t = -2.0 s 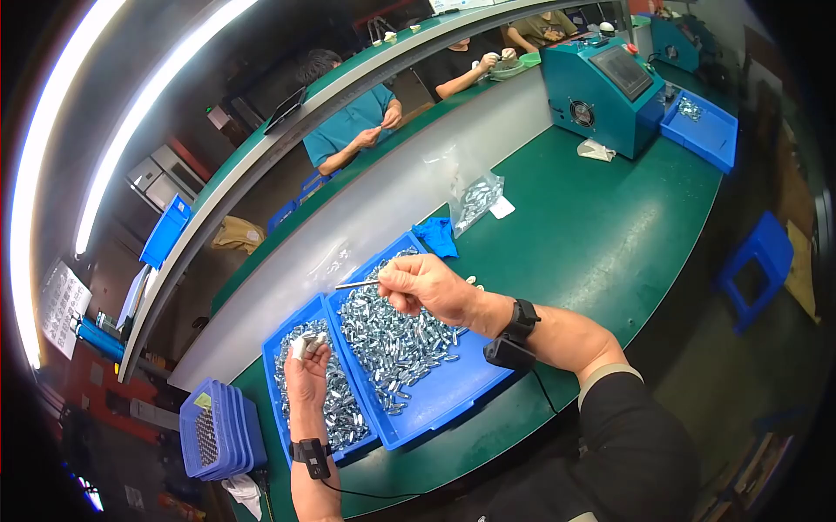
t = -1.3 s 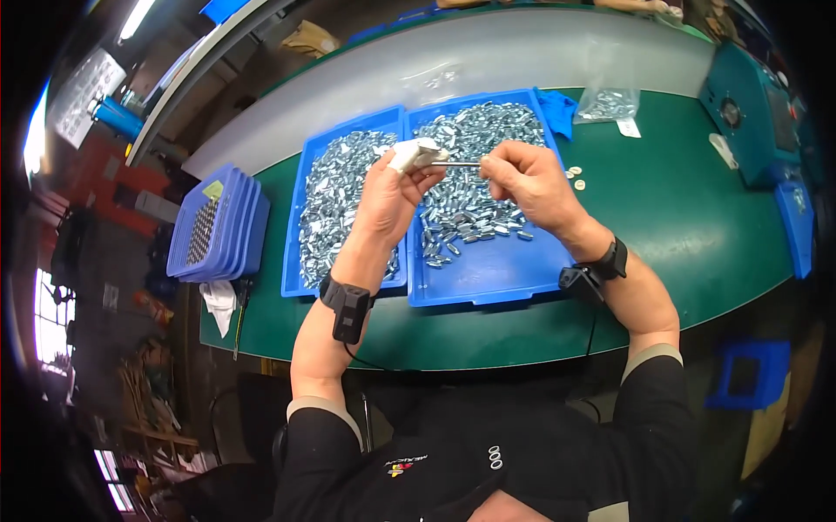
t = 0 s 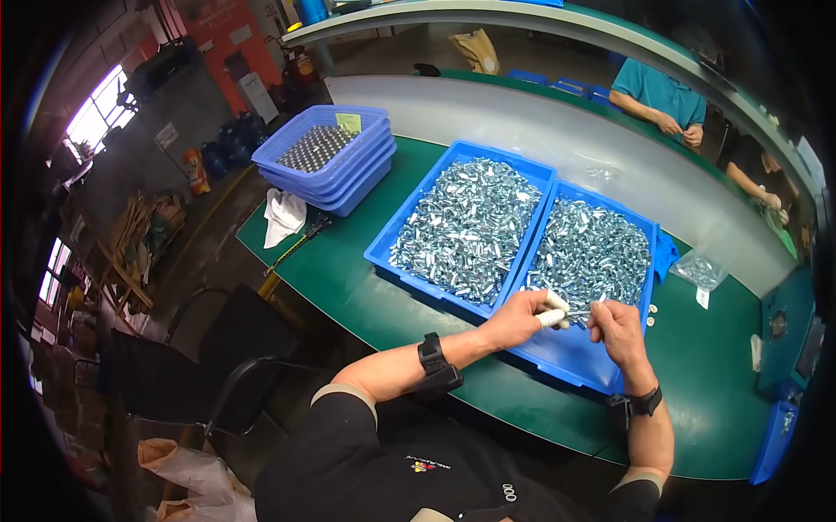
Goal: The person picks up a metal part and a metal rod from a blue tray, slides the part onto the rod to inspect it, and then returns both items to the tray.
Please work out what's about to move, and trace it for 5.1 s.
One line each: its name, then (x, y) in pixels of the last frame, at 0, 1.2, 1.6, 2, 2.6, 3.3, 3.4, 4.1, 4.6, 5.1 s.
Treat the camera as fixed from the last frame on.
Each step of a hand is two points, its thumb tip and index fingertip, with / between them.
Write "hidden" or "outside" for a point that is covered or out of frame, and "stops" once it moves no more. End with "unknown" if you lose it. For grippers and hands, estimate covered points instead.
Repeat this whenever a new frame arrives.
thin metal rod: (580, 312) (561, 351) (569, 352) (569, 358) (568, 363) (573, 361) (574, 361) (567, 339) (574, 329) (573, 322)
small silver metal part: (563, 313) (550, 349) (555, 348) (559, 357) (559, 359) (558, 361) (560, 361) (548, 329) hidden hidden
left hand: (561, 314)/(568, 310) (546, 353)/(550, 343) (557, 356)/(565, 345) (555, 364)/(563, 352) unknown
right hand: (595, 303)/(591, 325) (567, 353)/(571, 361) (579, 355)/(578, 356) (576, 361)/(576, 364) (571, 369)/(574, 367) (572, 368)/(576, 364) (573, 368)/(576, 361) (587, 341)/(584, 353) (591, 336)/(588, 347) (590, 328)/(586, 336)

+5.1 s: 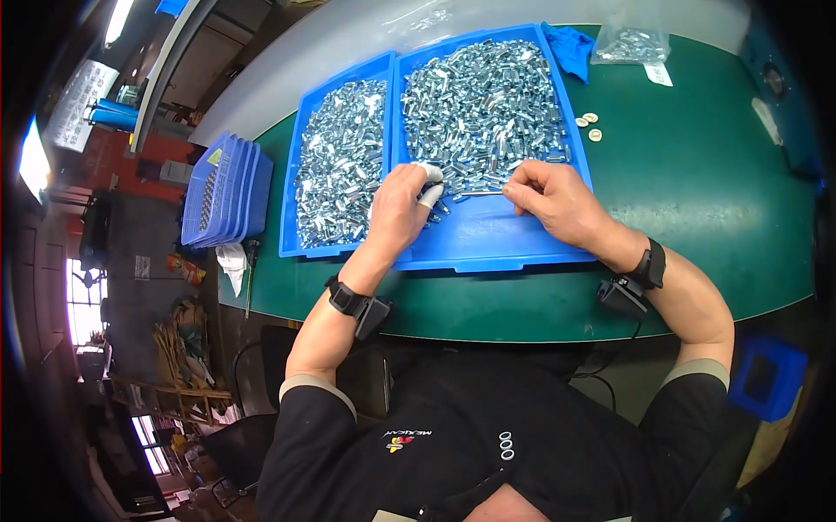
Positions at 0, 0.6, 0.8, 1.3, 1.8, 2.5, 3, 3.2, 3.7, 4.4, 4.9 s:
thin metal rod: (483, 193) (479, 198) (475, 194) (485, 198) (484, 196) (482, 198) (493, 190) (490, 190) (471, 184) (505, 195) (494, 189)
small silver metal part: (436, 185) (452, 198) (443, 198) (459, 199) (462, 198) (467, 197) (475, 187) (471, 189) hidden hidden hidden
left hand: (441, 190)/(440, 177) (455, 207)/(457, 197) (441, 205)/(440, 194) (459, 207)/(456, 196) (461, 207)/(458, 195) (470, 203)/(468, 191) (474, 193)/(473, 185) (472, 196)/(467, 186) (399, 199)/(395, 171) (466, 217)/(460, 207) (463, 200)/(459, 187)
right hand: (507, 188)/(514, 198) (497, 194)/(505, 199) (496, 190)/(505, 196) (496, 188)/(509, 213) (493, 184)/(509, 217) (493, 201)/(496, 203) (496, 184)/(506, 204) (495, 181)/(502, 204) (498, 180)/(502, 197) (532, 184)/(539, 203) (517, 182)/(525, 199)

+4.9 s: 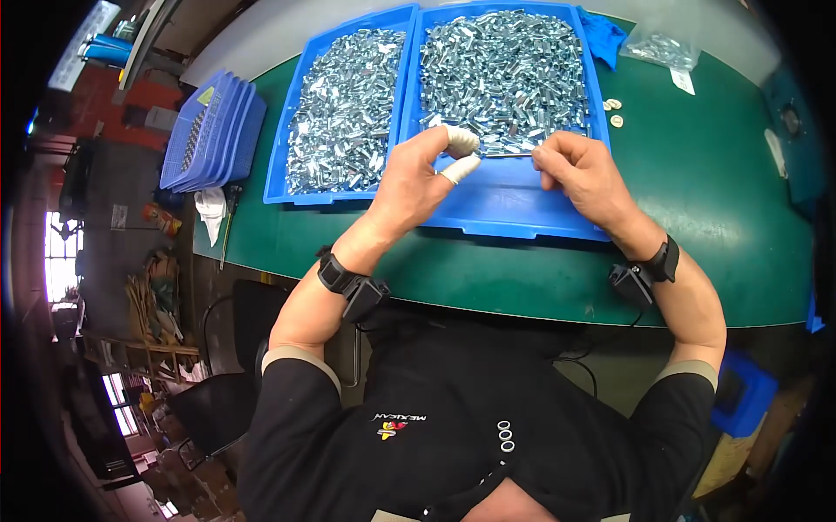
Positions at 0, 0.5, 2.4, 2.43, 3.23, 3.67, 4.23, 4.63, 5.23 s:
thin metal rod: (509, 155) (515, 160) (507, 173) (506, 175) (502, 167) (503, 166) (512, 149) (514, 150) (525, 180)
small silver metal part: (475, 153) (484, 160) (447, 161) (421, 150) hidden hidden hidden hidden hidden
small silver metal part: hidden hidden hidden hidden (456, 161) (464, 143) (478, 149) (487, 148) (503, 185)
left hand: (475, 163)/(473, 148) (487, 173)/(490, 151) (440, 171)/(439, 159) (418, 159)/(415, 146) (457, 172)/(458, 160) (465, 153)/(468, 133) (470, 146)/(469, 135) (484, 153)/(480, 139) (518, 190)/(510, 178)
right hand: (535, 152)/(539, 171) (537, 157)/(544, 175) (534, 169)/(542, 189) (534, 169)/(541, 189) (524, 163)/(533, 185) (526, 160)/(532, 183) (536, 147)/(538, 167) (539, 148)/(539, 169) (533, 159)/(543, 198)

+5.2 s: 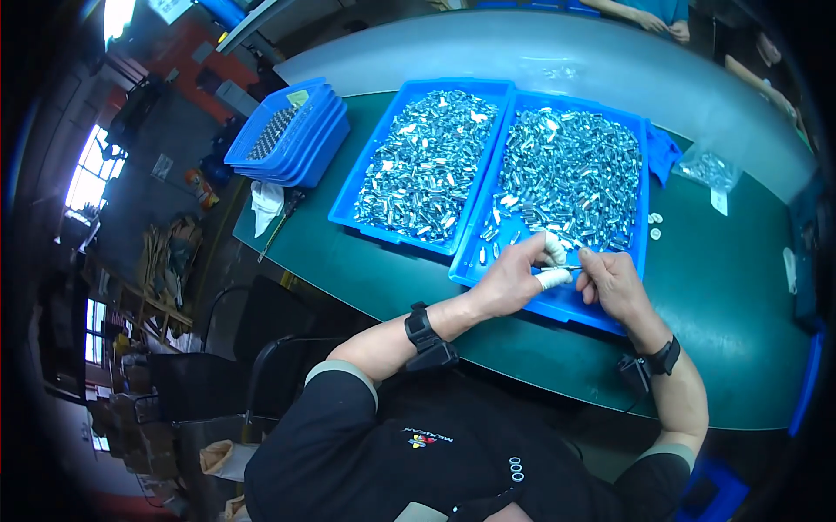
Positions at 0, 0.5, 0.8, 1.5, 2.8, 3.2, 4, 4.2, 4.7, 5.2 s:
thin metal rod: (570, 268) (566, 241) (564, 247) (563, 246) (582, 255) (571, 259) (560, 249) stops
small silver metal part: (551, 268) (516, 223) hidden hidden hidden hidden hidden hidden hidden hidden
small silver metal part: hidden hidden hidden (534, 241) (563, 249) (554, 252) (517, 230) hidden hidden hidden
left hand: (563, 274)/(559, 263) (513, 227)/(508, 215) (501, 241)/(503, 223) (528, 247)/(532, 232) (565, 253)/(568, 253) (557, 259)/(559, 249) (517, 231)/(517, 223) (489, 181)/(493, 162) (493, 198)/(502, 183) (421, 186)/(423, 177)
right hand: (581, 251)/(579, 286) (591, 236)/(586, 259) (591, 242)/(586, 262) (585, 245)/(581, 262) (596, 242)/(590, 271) (582, 250)/(584, 287) (580, 255)/(576, 271) stops

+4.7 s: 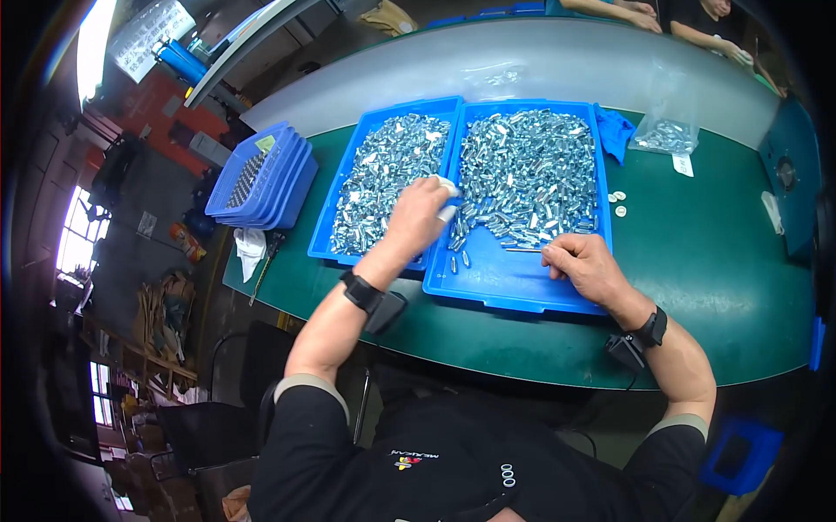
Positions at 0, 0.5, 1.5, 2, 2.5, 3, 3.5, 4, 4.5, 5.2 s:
thin metal rod: (525, 249) (530, 251) (519, 261) (517, 261) (507, 305) (503, 315) (507, 323) (520, 317) (521, 304) (525, 248)
left hand: (457, 211)/(463, 196) (389, 212)/(390, 203) (502, 147)/(506, 124) (579, 168)/(579, 157) (565, 210)/(575, 184) (547, 236)/(555, 216) (577, 253)/(588, 224) (581, 255)/(587, 244) (531, 249)/(542, 234) (501, 263)/(504, 236)
right hand: (546, 251)/(547, 267) (548, 251)/(551, 267) (538, 261)/(542, 277) (535, 259)/(539, 275) (524, 299)/(527, 309) (522, 306)/(524, 314) (528, 311)/(529, 321) (539, 306)/(541, 316) (542, 289)/(542, 303) (547, 244)/(544, 260)

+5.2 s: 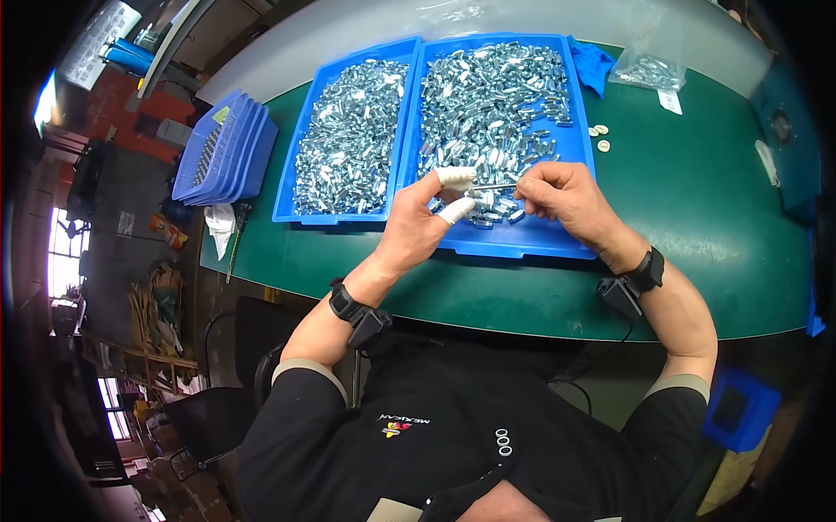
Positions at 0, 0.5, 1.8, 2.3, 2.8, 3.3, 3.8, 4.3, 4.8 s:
thin metal rod: (496, 187) (509, 199) (505, 169) (500, 177) (509, 185) (497, 188) (505, 187) (505, 166) (519, 175)
small silver metal part: (469, 191) (496, 197) (465, 162) (468, 177) (497, 185) hidden hidden hidden hidden
small silver metal part: hidden hidden hidden hidden hidden hidden hidden (480, 160) (496, 173)
left hand: (471, 205)/(472, 176) (489, 205)/(518, 170) (461, 169)/(457, 155) (464, 185)/(464, 174) (494, 193)/(494, 182) (395, 144)/(392, 131) (473, 133)/(476, 121) (469, 157)/(467, 147) (489, 174)/(484, 166)
right hand: (521, 181)/(519, 199) (515, 198)/(522, 214) (530, 171)/(526, 191) (525, 179)/(526, 198) (517, 180)/(519, 210) (519, 179)/(521, 209) (526, 183)/(527, 209) (527, 166)/(523, 188) (538, 173)/(534, 183)

